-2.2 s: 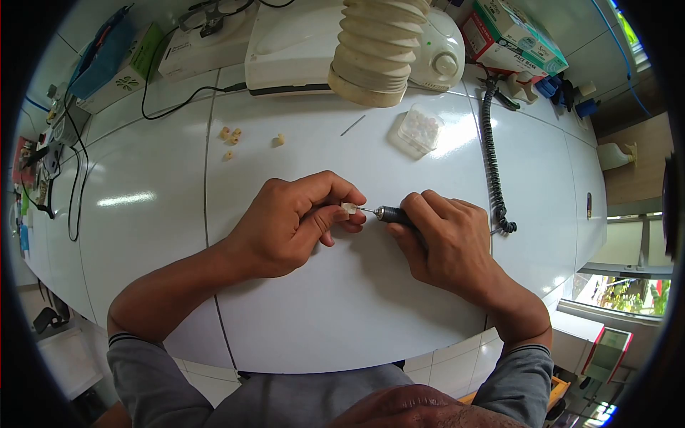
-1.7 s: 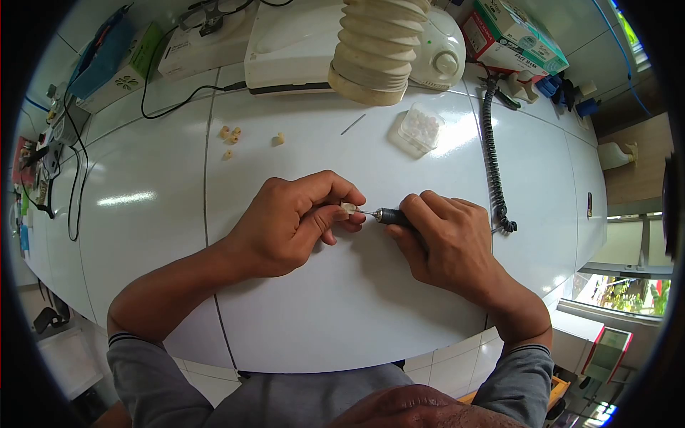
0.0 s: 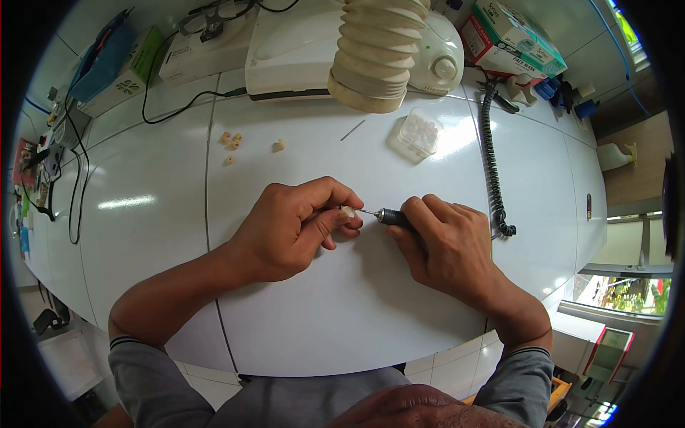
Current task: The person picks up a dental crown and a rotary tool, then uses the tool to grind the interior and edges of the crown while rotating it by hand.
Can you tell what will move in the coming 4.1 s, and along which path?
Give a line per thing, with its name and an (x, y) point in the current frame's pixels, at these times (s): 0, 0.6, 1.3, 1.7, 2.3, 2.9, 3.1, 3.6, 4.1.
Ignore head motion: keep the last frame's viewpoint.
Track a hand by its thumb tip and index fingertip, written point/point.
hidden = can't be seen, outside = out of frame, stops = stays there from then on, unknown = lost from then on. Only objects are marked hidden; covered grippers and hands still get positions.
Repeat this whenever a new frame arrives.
left hand: (341, 213)/(354, 208) (341, 211)/(354, 207) (342, 212)/(358, 209) (340, 213)/(354, 204) (348, 229)/(341, 213) (351, 230)/(337, 216) (348, 231)/(335, 218) stops

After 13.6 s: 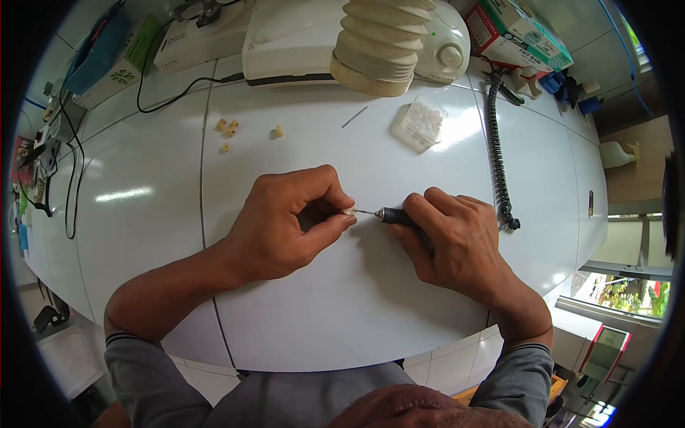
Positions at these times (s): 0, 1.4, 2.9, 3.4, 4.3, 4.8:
left hand: (344, 221)/(339, 210) (348, 223)/(335, 214) (345, 218)/(342, 205) (332, 213)/(349, 204) stops

